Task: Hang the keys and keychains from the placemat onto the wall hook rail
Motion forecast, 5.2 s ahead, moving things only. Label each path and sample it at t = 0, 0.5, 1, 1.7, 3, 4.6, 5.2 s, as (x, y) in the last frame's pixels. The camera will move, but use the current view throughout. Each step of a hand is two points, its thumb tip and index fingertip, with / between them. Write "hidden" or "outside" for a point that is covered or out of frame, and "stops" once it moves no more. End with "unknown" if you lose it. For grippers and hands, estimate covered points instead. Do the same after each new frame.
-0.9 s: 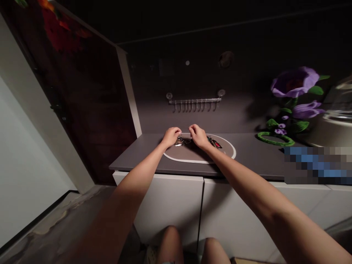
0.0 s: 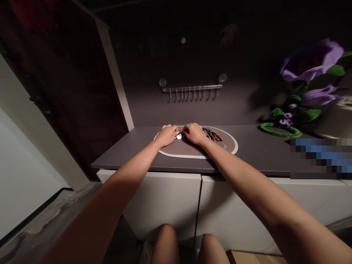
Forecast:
left hand: (178, 132)/(178, 134) (175, 126)/(177, 127) (175, 124)/(176, 126) (175, 119)/(175, 122) (177, 123)/(179, 123) (164, 121)/(167, 123) (163, 123)/(167, 124)
right hand: (185, 131)/(183, 132) (182, 131)/(181, 133) (179, 129)/(180, 129) (179, 127)/(177, 128) (181, 122)/(182, 123) unknown

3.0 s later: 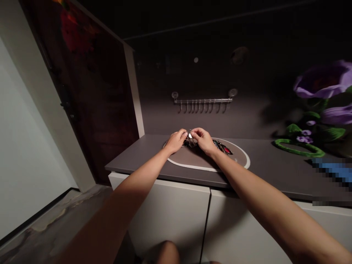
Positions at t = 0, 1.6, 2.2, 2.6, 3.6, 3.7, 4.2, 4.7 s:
keys with brown beaded keychain: (190, 139) hidden hidden (178, 121) stops
keys with pink loop keychain: (181, 145) (181, 145) (181, 145) (181, 145) (181, 144) (181, 144) (183, 140) (184, 138)
left hand: (187, 134)/(188, 134) (173, 131)/(176, 132) (173, 132)/(177, 134) (177, 135)/(179, 136) (181, 143)/(182, 142) (182, 142)/(182, 142) (182, 137)/(183, 136) (181, 132)/(181, 131)

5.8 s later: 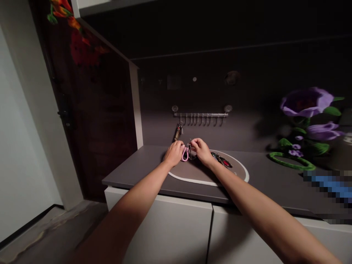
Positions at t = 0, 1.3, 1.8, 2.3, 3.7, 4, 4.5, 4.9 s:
keys with pink loop keychain: (186, 153) hidden (184, 133) stops
left hand: (183, 145)/(184, 146) (179, 146)/(180, 148) (178, 146)/(180, 148) (177, 146)/(179, 148) (179, 154)/(181, 154) (180, 153)/(181, 154) (182, 150)/(183, 151) (182, 148)/(184, 148)

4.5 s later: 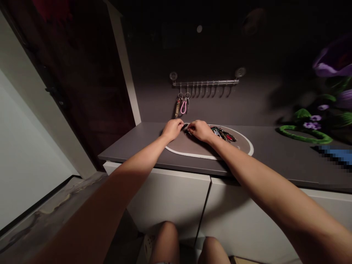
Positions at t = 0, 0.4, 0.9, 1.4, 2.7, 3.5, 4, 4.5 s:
black-headed keys on ring: (185, 128) (184, 126) (185, 125) (185, 124) (190, 123) (194, 100) (192, 96) (193, 100)
right hand: (189, 129)/(188, 129) (188, 125)/(186, 126) (188, 123)/(187, 125) (188, 121)/(189, 123) (191, 118)/(192, 119) (196, 94)/(198, 95) (196, 91)/(195, 92) (195, 97)/(195, 96)

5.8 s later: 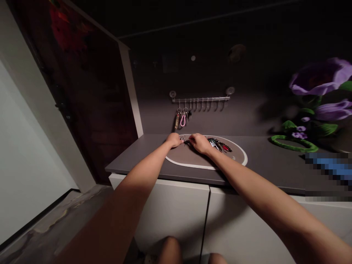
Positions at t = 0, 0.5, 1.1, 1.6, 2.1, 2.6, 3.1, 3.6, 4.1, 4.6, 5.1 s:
silver keys on ring: (184, 141) (185, 141) (185, 139) (188, 138) (189, 135) (189, 132) (193, 134) (196, 125) (195, 114) stops
left hand: (183, 142)/(180, 143) (180, 140)/(179, 140) (181, 130)/(181, 133) (180, 127)/(181, 128) (180, 126)/(183, 126) (183, 131)/(185, 129) (190, 134)/(191, 136) (187, 134)/(189, 136) stops
right hand: (191, 140)/(189, 140) (191, 140)/(189, 140) (191, 139)/(189, 139) (191, 134)/(190, 134) (191, 131)/(190, 133) (193, 129)/(192, 131) (195, 127)/(194, 129) (197, 118)/(197, 122) (197, 106)/(196, 109) (196, 105)/(196, 110) (195, 111)/(195, 112)

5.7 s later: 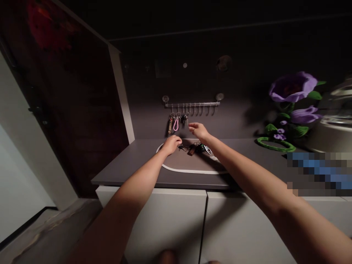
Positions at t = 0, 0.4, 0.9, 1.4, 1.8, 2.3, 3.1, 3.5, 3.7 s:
small black-headed key: (182, 147) (182, 147) (183, 148) (182, 146) (186, 143) (185, 140) (192, 132) (192, 117) (191, 116)
left hand: (180, 142)/(182, 143) (182, 144)/(181, 144) (181, 145)/(181, 146) (183, 141)/(183, 143) (186, 138)/(185, 139) (185, 136)/(185, 136) (187, 137)/(187, 140) (186, 140)/(187, 143) (186, 140)/(187, 143)
right hand: (188, 128)/(187, 125) (189, 143)/(187, 143) (189, 145)/(189, 147) (189, 144)/(187, 145) (188, 140)/(186, 141) (188, 136)/(186, 139) (193, 128)/(193, 129) (194, 114)/(193, 115) (193, 112)/(191, 112)

